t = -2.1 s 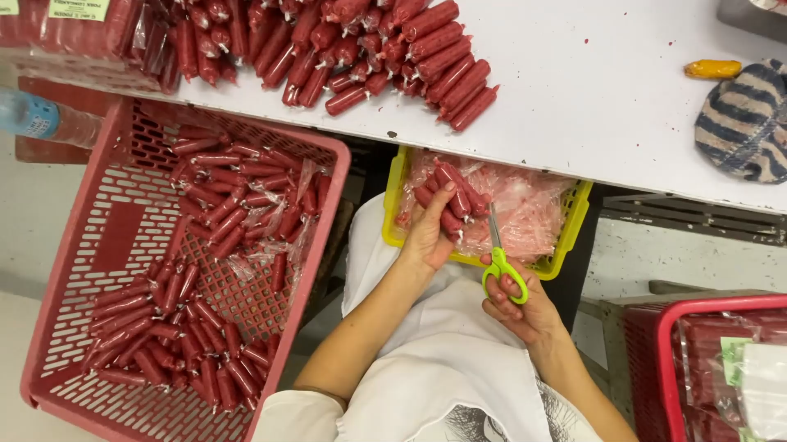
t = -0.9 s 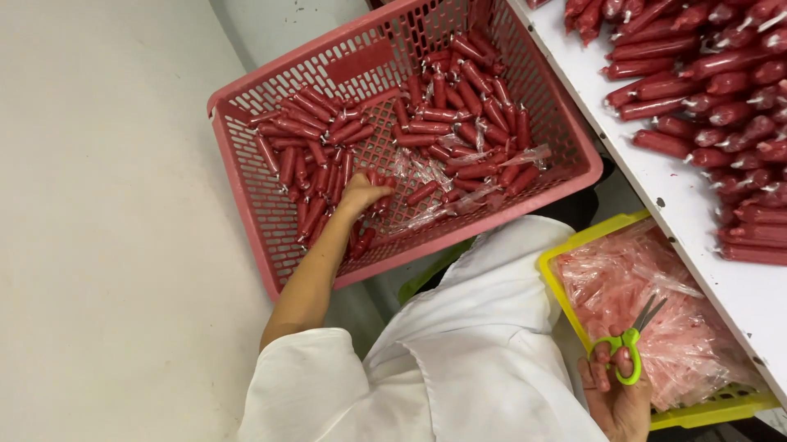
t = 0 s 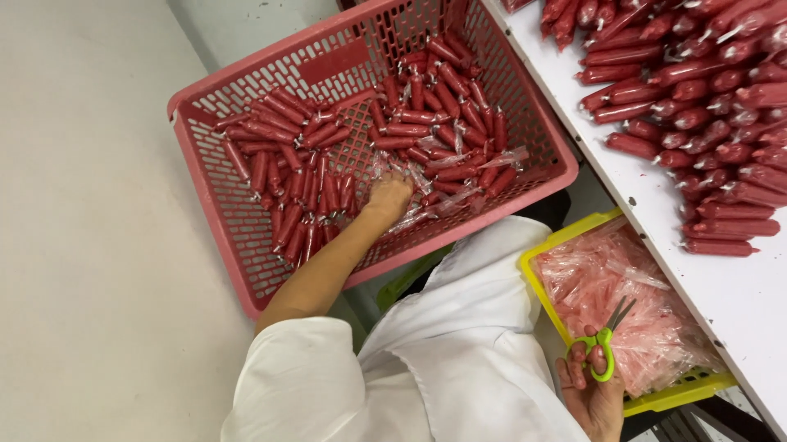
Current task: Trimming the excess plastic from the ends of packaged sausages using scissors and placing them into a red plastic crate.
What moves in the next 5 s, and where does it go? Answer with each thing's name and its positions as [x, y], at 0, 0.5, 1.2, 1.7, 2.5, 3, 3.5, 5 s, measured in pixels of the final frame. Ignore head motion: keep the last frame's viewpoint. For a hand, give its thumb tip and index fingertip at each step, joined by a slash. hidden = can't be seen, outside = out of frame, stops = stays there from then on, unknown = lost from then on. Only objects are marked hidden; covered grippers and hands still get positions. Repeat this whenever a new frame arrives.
green-handled scissors: [603, 339] [595, 327] [615, 348] [596, 367] [588, 371] [592, 369] [597, 376] [603, 374]
small bunch of red sausages: hidden hidden [421, 159] [597, 287] [626, 301] [638, 313] [615, 309] [595, 274]
left hand: [398, 194]/[404, 183] [394, 153]/[420, 119] [433, 167]/[429, 128] [624, 301]/[598, 260] [629, 329]/[648, 293] [624, 343]/[651, 307] [615, 335]/[634, 303] [611, 283]/[609, 272]
right hand: [595, 350]/[588, 331] [586, 339]/[581, 321] [598, 357]/[599, 350] [571, 374]/[595, 354] [568, 382]/[590, 361] [571, 380]/[588, 362] [576, 388]/[598, 370] [582, 381]/[601, 367]

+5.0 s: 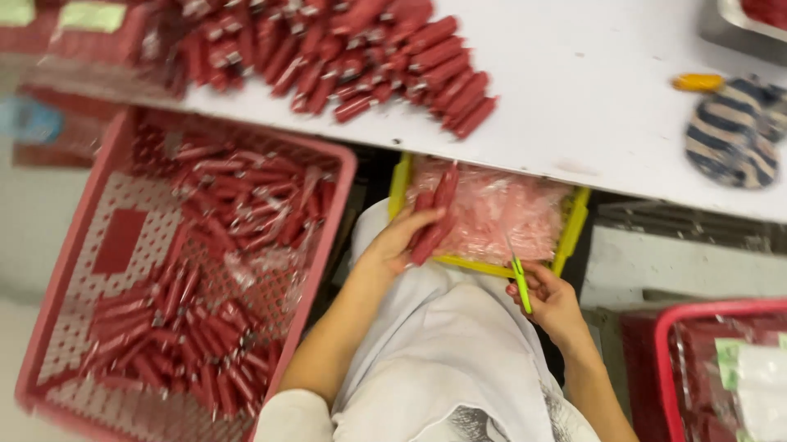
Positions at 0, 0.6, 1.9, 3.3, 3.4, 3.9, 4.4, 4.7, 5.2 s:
green-handled scissors: [518, 270] [472, 259] [489, 255] [460, 263] [460, 260] [458, 265] [452, 268] [462, 272] [460, 270]
small bunch of red sausages: [433, 215] [247, 276] hidden hidden hidden hidden hidden hidden hidden
bunch of red sausages with plastic tails: hidden hidden hidden [156, 234] [176, 242] [176, 243] [220, 244] [217, 254] [271, 212]
left hand: [444, 213]/[444, 202] [274, 283]/[235, 269] [225, 234]/[200, 224] [177, 241]/[144, 236] [201, 250]/[161, 240] [199, 240]/[167, 245] [241, 238]/[209, 247] [230, 241]/[215, 242] [274, 229]/[266, 196]
right hand: [508, 291]/[513, 265] [479, 277]/[471, 251] [495, 277]/[493, 249] [474, 281]/[462, 255] [474, 278]/[462, 249] [472, 285]/[462, 253] [467, 288]/[454, 255] [469, 292]/[462, 267] [465, 293]/[460, 261]

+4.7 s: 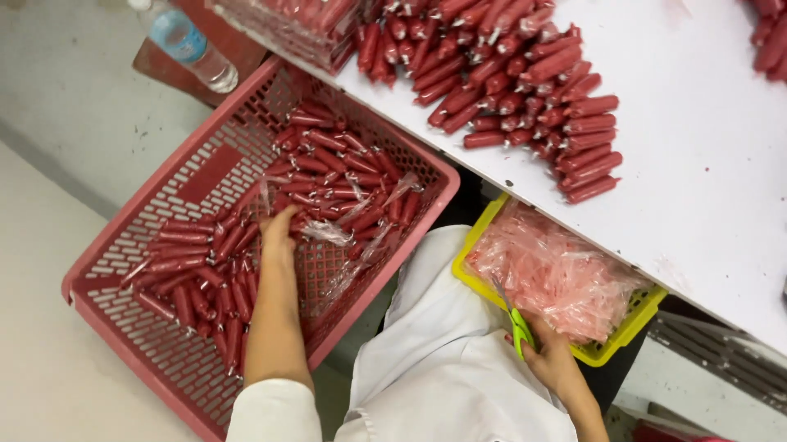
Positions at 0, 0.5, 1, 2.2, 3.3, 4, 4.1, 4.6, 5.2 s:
green-handled scissors: [515, 318] [520, 316] [561, 330] [536, 329] [554, 312] [532, 332] stops
bunch of red sausages with plastic tails: [283, 214] [382, 198] [550, 264] [530, 251] [542, 258] [547, 255] [552, 257] [558, 255] [538, 248]
left hand: [300, 206]/[284, 202] [381, 215]/[381, 181] [572, 274]/[541, 237] [560, 252]/[516, 215] [575, 256]/[530, 222] [563, 236]/[553, 243] [566, 237]/[559, 245] [585, 246]/[561, 232] [558, 237]/[543, 230]
right hand: [517, 340]/[516, 313] [518, 339]/[523, 308] [542, 336]/[558, 315] [518, 346]/[537, 318] [547, 327]/[560, 317] [516, 351]/[537, 324] [513, 346]/[535, 318] [518, 337]/[536, 313] [525, 353]/[541, 315]

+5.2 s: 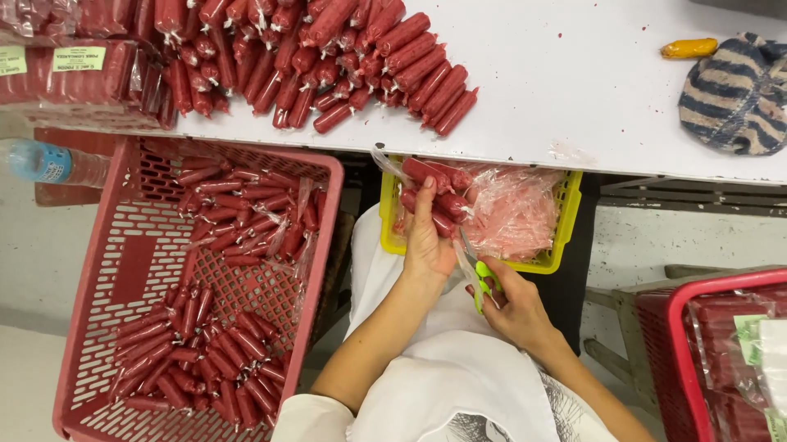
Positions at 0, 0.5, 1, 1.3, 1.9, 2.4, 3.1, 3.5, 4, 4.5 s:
green-handled scissors: [478, 270] [482, 275] [481, 273] [515, 263] [509, 266] [508, 267] [502, 269] [503, 273] [508, 269] [519, 271]
bunch of red sausages with plastic tails: [433, 196] [437, 193] [437, 192] [433, 209] [458, 233] [459, 229] [466, 233] [471, 234] [466, 225] [462, 235]
left hand: [441, 179]/[434, 175] [439, 177]/[432, 171] [443, 180]/[426, 169] [444, 207]/[433, 192] [465, 253]/[481, 189] [463, 237]/[480, 190] [470, 237]/[489, 197] [471, 233]/[495, 203] [468, 225]/[500, 208] [465, 246]/[481, 204]
right hand: [482, 295]/[477, 253] [478, 300]/[472, 276] [476, 298]/[472, 275] [508, 284]/[506, 263] [506, 291]/[508, 256] [508, 295]/[511, 260] [501, 291]/[500, 260] [498, 292]/[499, 263] [510, 293]/[506, 257] [511, 286]/[517, 258]

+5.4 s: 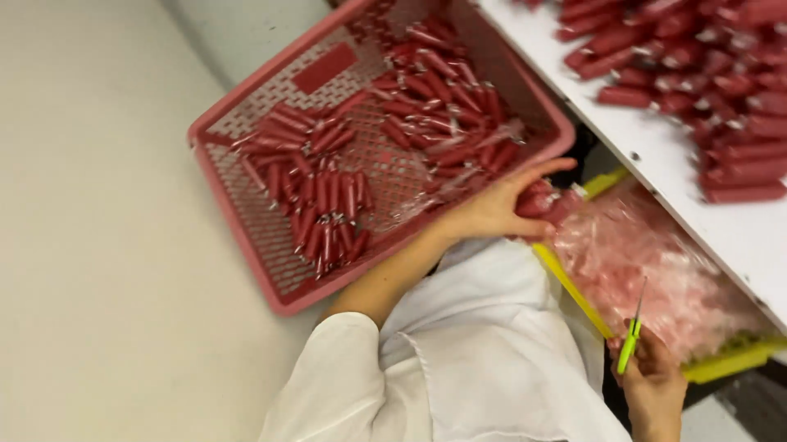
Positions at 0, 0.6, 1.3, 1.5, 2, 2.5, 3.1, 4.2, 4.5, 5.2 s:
green-handled scissors: [632, 331] [603, 309] [616, 316] [601, 308] [599, 303] [597, 308] [585, 307] [587, 287] [585, 294] [592, 311]
bunch of red sausages with plastic tails: [545, 203] [320, 156] hidden hidden hidden hidden hidden hidden hidden hidden
bunch of red sausages with plastic tails: hidden hidden hidden hidden [441, 145] [414, 122] [400, 125] [298, 166] [286, 147] [438, 93]
left hand: [553, 234]/[572, 164] [343, 178]/[344, 147] [395, 147]/[399, 127] [396, 176]/[395, 153] [436, 163]/[441, 149] [407, 133]/[410, 112] [403, 141]/[397, 118] [311, 182]/[282, 169] [303, 151]/[291, 143] [428, 105]/[447, 69]
right hand: [618, 347]/[629, 323] [594, 330]/[607, 305] [609, 339]/[623, 314] [595, 332]/[608, 305] [594, 326]/[606, 298] [593, 334]/[606, 301] [583, 332]/[597, 301] [592, 313]/[597, 275] [588, 321]/[598, 283] [583, 331]/[601, 301]

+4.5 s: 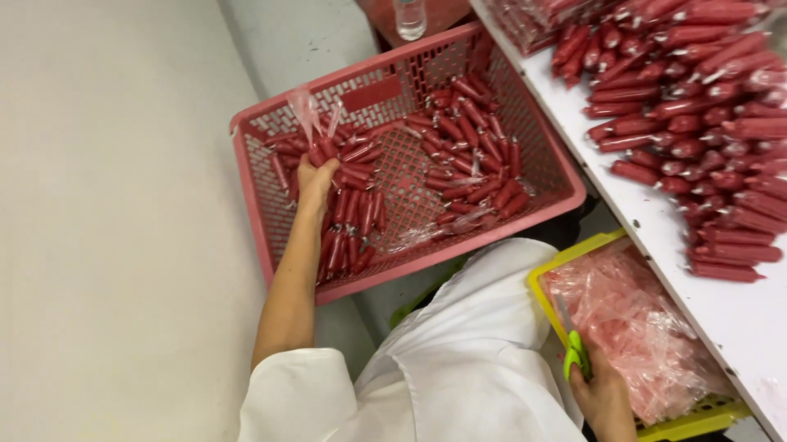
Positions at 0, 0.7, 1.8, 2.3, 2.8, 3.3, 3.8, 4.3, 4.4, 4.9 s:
green-handled scissors: [573, 341] [579, 358] [606, 389] [592, 386] [590, 382] [603, 383] [600, 378] [605, 384] [611, 385] [599, 389]
bunch of red sausages with plastic tails: [321, 155] [464, 137] [635, 321] [623, 314] [613, 323] [613, 326] [641, 338] [642, 342] [644, 347] [631, 285]
left hand: [336, 161]/[326, 153] [454, 145]/[476, 118] [621, 343]/[650, 316] [611, 338]/[632, 310] [595, 338]/[621, 312] [592, 336]/[622, 314] [621, 320]/[679, 332] [626, 335]/[678, 337] [629, 341]/[678, 343] [650, 298]/[644, 280]
right hand: [574, 367]/[585, 333] [570, 376]/[588, 349] [589, 402]/[619, 381] [577, 398]/[604, 379] [573, 394]/[600, 375] [584, 395]/[611, 378] [582, 394]/[611, 375] [582, 393]/[612, 376] [588, 391]/[617, 376] [575, 401]/[603, 384]

